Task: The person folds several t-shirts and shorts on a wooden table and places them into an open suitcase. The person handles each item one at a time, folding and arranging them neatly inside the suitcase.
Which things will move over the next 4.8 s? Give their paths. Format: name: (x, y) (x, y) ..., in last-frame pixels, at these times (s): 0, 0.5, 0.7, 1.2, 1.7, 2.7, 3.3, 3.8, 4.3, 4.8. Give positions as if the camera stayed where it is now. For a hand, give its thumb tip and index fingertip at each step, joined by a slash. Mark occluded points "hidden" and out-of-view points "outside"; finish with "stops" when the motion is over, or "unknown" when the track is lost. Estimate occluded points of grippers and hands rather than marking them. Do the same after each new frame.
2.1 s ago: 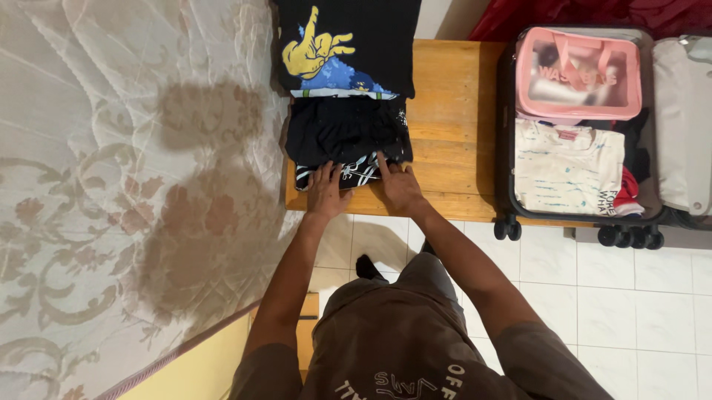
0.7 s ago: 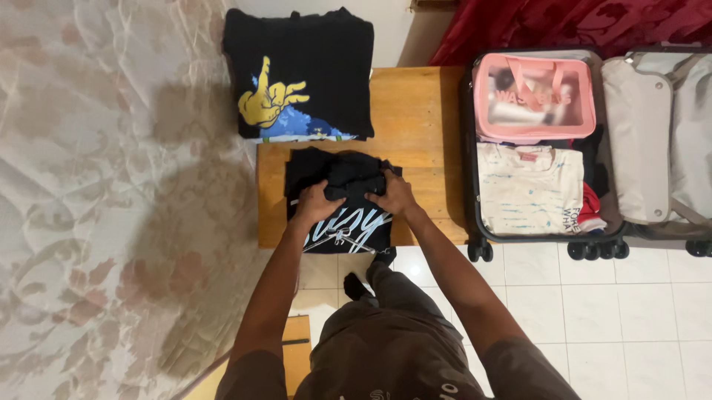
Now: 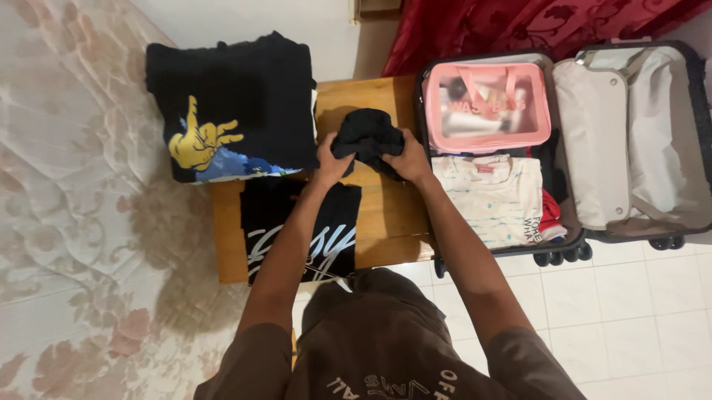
black t-shirt with "Easy" lettering: (306, 231) (306, 231) (306, 231) (309, 218) (311, 240) (303, 214) (313, 219) (322, 237) (349, 251) (462, 244)
left hand: (356, 153)/(342, 132) (346, 176)/(312, 156) (322, 191)/(294, 169) (271, 253)/(244, 238) (267, 275)/(259, 261) (241, 237)/(242, 226) (249, 240)/(254, 235) (259, 250)/(252, 249) (283, 241)/(284, 228) (412, 207)/(415, 200)
right hand: (385, 158)/(396, 133) (385, 170)/(392, 135) (365, 195)/(374, 163) (346, 243)/(366, 230) (347, 266)/(348, 258) (338, 237)/(340, 225) (345, 241)/(348, 231) (356, 261)/(358, 251) (406, 251)/(409, 246) (542, 224)/(536, 225)

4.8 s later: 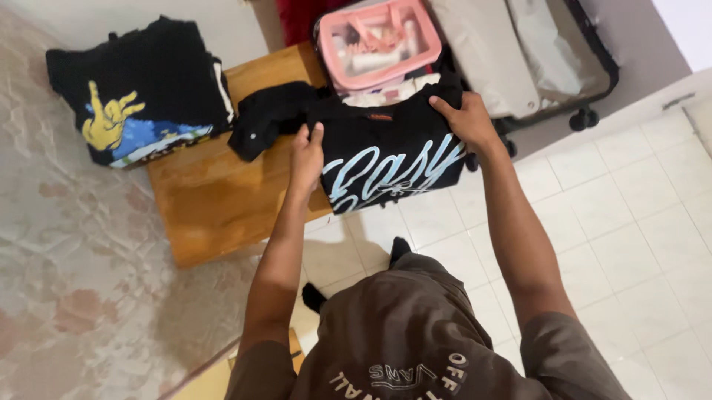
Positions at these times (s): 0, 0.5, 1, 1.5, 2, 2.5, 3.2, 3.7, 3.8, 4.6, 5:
black t-shirt with "Easy" lettering: (387, 153) (405, 118) (406, 111) (411, 103) stops
left hand: (318, 122)/(324, 119) (365, 114)/(346, 107) (375, 121)/(358, 112) (387, 136)/(369, 113) (383, 131)/(377, 134) (431, 142)/(409, 122) (426, 110)/(398, 94) (418, 83)/(391, 70) (420, 82)/(397, 65) (409, 102)/(375, 95) (415, 146)/(394, 128)
right hand: (432, 100)/(435, 107) (444, 84)/(455, 80) (442, 80)/(448, 70) (449, 106)/(467, 88) (454, 111)/(465, 90) (430, 101)/(440, 69) (434, 103)/(448, 75) (445, 88)/(454, 61) (435, 82)/(438, 57) (415, 87)/(417, 63) (404, 129)/(413, 99)

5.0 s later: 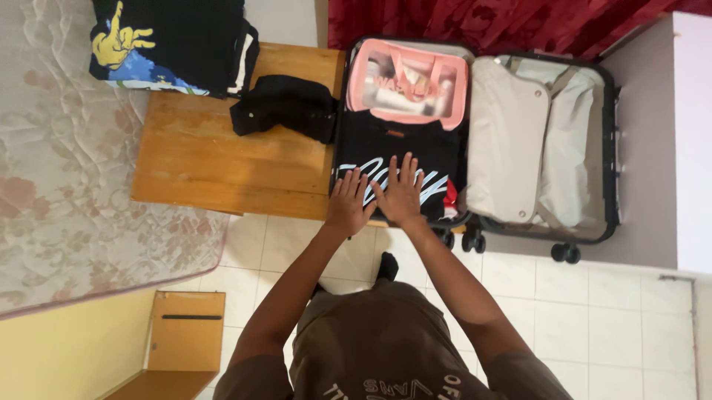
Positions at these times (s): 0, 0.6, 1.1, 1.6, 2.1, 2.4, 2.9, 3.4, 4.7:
black shorts: (285, 106) (285, 106) (285, 106) (287, 101) (283, 115) (267, 123) (255, 158) (262, 174) (276, 153)
left hand: (375, 201)/(364, 176) (286, 196)/(284, 183) (247, 133)/(243, 124) (260, 103)/(249, 94) (259, 130)/(255, 117) (242, 160)/(225, 123) (227, 217)/(223, 174) (217, 237)/(221, 224) (243, 118)/(244, 110)
right hand: (374, 181)/(396, 157) (334, 175)/(345, 160) (299, 109)/(304, 95) (300, 103)/(303, 74) (301, 111)/(299, 99) (270, 153)/(270, 135) (247, 231)/(244, 217) (264, 253)/(271, 233) (309, 139)/(313, 130)

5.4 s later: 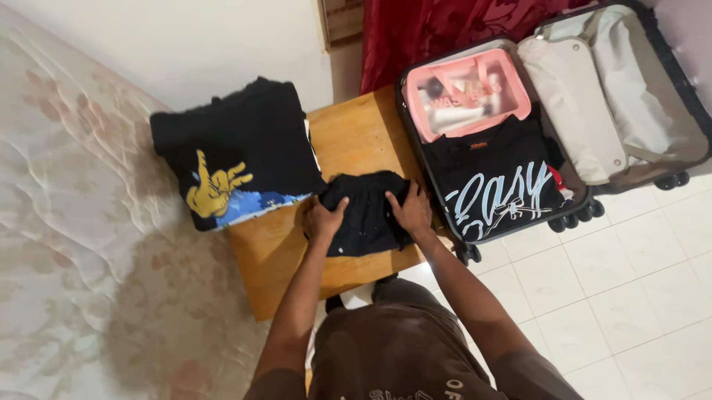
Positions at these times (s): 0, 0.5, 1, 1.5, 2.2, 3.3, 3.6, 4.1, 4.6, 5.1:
black shorts: (364, 212) (360, 244) (382, 264) (467, 247) (530, 171) (513, 84) (513, 78) (511, 85) stops
left hand: (345, 200)/(316, 195) (337, 224)/(323, 214) (359, 242)/(352, 231) (444, 220)/(433, 206) (503, 158)/(488, 148) (487, 67)/(467, 59) (476, 67)/(465, 53) (507, 79)/(487, 56) (498, 93)/(478, 67) (496, 107)/(478, 83)
right hand: (388, 195)/(415, 179) (387, 231)/(401, 229) (413, 268)/(425, 260) (512, 247)/(517, 241) (575, 160)/(580, 152) (543, 56)/(547, 48) (542, 47)/(557, 22) (515, 78)/(528, 46) (535, 79)/(542, 58) (545, 92)/(560, 68)

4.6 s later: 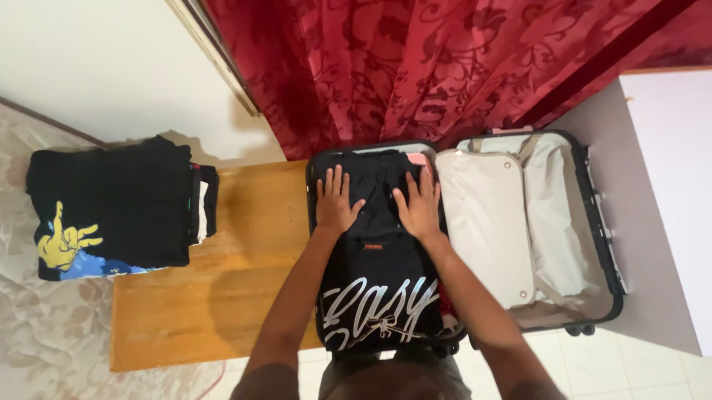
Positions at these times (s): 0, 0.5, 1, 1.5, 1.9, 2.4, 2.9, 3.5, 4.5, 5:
left hand: (363, 198)/(345, 170) (349, 215)/(331, 189) (360, 214)/(337, 186) (367, 222)/(340, 187) (368, 224)/(341, 191) (369, 228)/(338, 193) (372, 224)/(341, 188) (374, 250)/(358, 227) (184, 307)/(167, 298) (61, 289)/(36, 278)
right hand: (396, 193)/(411, 173) (400, 211)/(418, 190) (402, 208)/(421, 188) (401, 207)/(421, 185) (400, 208)/(420, 185) (397, 207)/(416, 184) (398, 210)/(416, 187) (393, 219)/(408, 194) (232, 283)/(227, 265) (162, 271)/(154, 251)

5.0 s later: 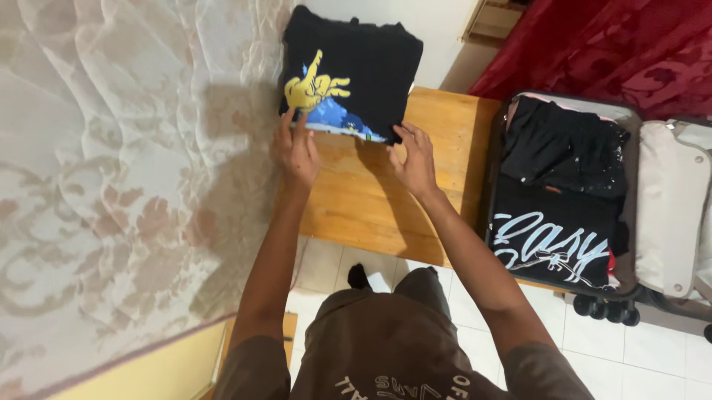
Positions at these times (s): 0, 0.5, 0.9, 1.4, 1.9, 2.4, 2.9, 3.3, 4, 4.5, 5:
black t-shirt with yellow hand and blue print: (349, 78) (348, 76) (351, 46) (408, 127) (412, 188) (411, 199) (404, 225) (402, 223) (414, 181) (413, 188) (401, 218)
left hand: (311, 134)/(304, 116) (295, 120)/(298, 105) (273, 50)/(272, 35) (330, 81)/(331, 71) (366, 160)/(366, 152) (375, 171)/(372, 163) (378, 221)/(371, 217) (361, 200)/(343, 205) (384, 184)/(364, 165) (379, 220)/(380, 211) (362, 268)/(366, 259)
right hand: (390, 150)/(396, 128) (402, 121)/(401, 114) (424, 44)/(425, 37) (513, 88)/(516, 79) (487, 160)/(485, 156) (481, 173)/(480, 169) (451, 215)/(452, 219) (448, 216)/(469, 217) (460, 195)/(474, 185) (460, 232)/(464, 226) (446, 292)/(443, 282)

